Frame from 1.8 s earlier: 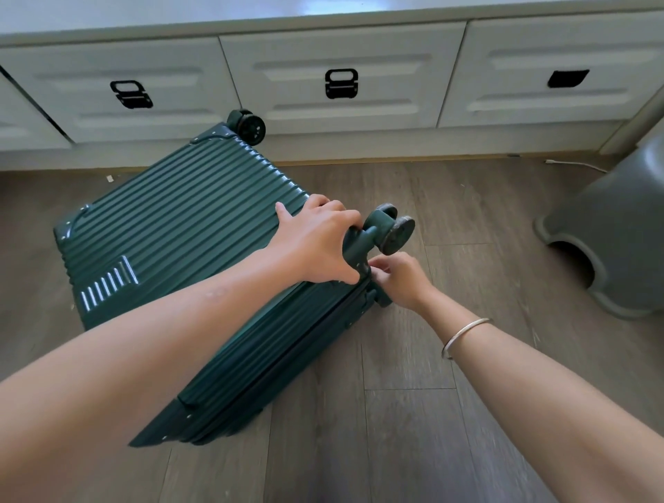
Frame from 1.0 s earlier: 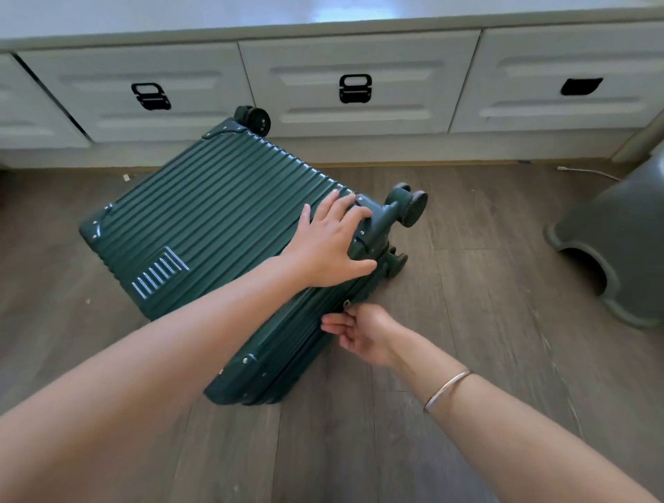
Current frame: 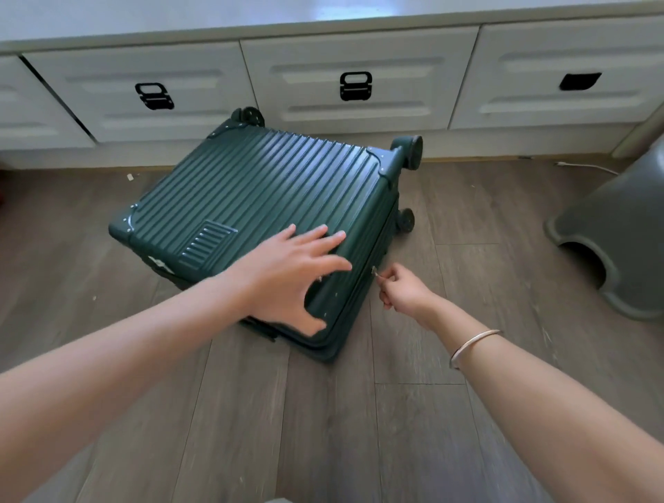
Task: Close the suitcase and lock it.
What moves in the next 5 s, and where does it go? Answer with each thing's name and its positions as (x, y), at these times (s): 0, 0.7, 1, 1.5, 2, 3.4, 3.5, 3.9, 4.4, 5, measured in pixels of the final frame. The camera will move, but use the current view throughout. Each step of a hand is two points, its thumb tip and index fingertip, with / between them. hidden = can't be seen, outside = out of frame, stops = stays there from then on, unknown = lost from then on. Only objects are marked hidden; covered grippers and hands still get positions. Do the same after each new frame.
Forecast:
dark green hard-shell suitcase: (268, 223) (301, 205) (300, 206) (312, 202) (323, 196) (325, 204) (328, 205) (335, 195) (362, 181) (396, 217)
left hand: (329, 329)/(356, 259) (415, 275)/(428, 210) (339, 272)/(346, 206) (364, 258)/(368, 202) (381, 250)/(383, 195) (247, 276)/(219, 263) (249, 278)/(219, 268) (246, 217)/(204, 214) (244, 98)/(171, 116) (362, 123)/(366, 100)
right hand: (380, 275)/(381, 281) (407, 299)/(404, 303) (397, 312)/(390, 312) (433, 287)/(426, 295) (435, 290)/(425, 295) (412, 275)/(431, 257) (415, 275)/(429, 258) (435, 189)/(458, 184) (485, 70)/(539, 100) (420, 126)/(400, 107)

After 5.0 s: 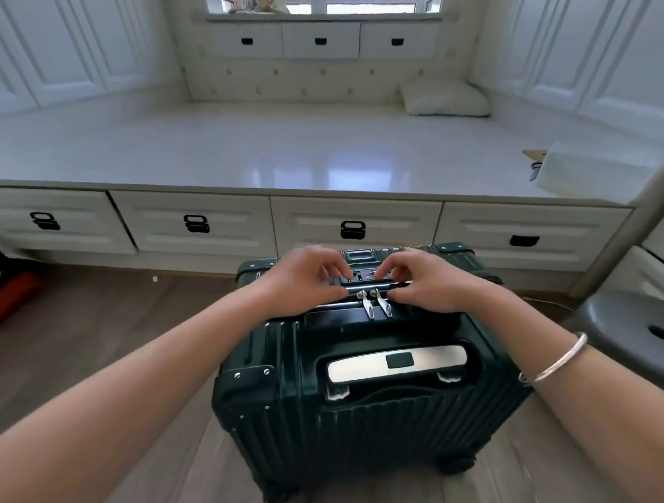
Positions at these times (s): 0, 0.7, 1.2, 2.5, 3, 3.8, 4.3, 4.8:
left hand: (346, 293)/(350, 278) (366, 284)/(368, 283) (349, 278)/(344, 290) (346, 278)/(336, 282) (345, 279)/(328, 281) (361, 271)/(357, 252) (360, 279)/(332, 246) (361, 279)/(335, 251)
right hand: (387, 293)/(374, 278) (364, 286)/(365, 286) (341, 278)/(347, 283) (363, 269)/(362, 270) (351, 271)/(352, 273) (352, 270)/(352, 271) (341, 262)/(351, 244) (345, 271)/(353, 259)

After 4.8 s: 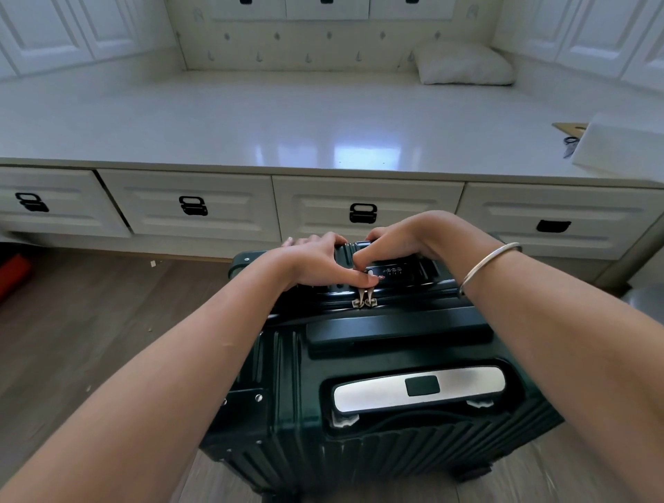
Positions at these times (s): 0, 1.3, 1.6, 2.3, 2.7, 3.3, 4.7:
dark green hard-shell suitcase: (378, 363) (384, 370) (389, 375) (431, 347) (537, 455) hidden hidden
left hand: (378, 279)/(346, 242) (376, 292)/(348, 246) (381, 293)/(352, 246) (362, 296)/(326, 248) (407, 412)/(392, 305) unknown
right hand: (360, 268)/(367, 251) (371, 286)/(369, 245) (374, 288)/(371, 254) (442, 328)/(459, 290) (575, 490)/(595, 411) unknown

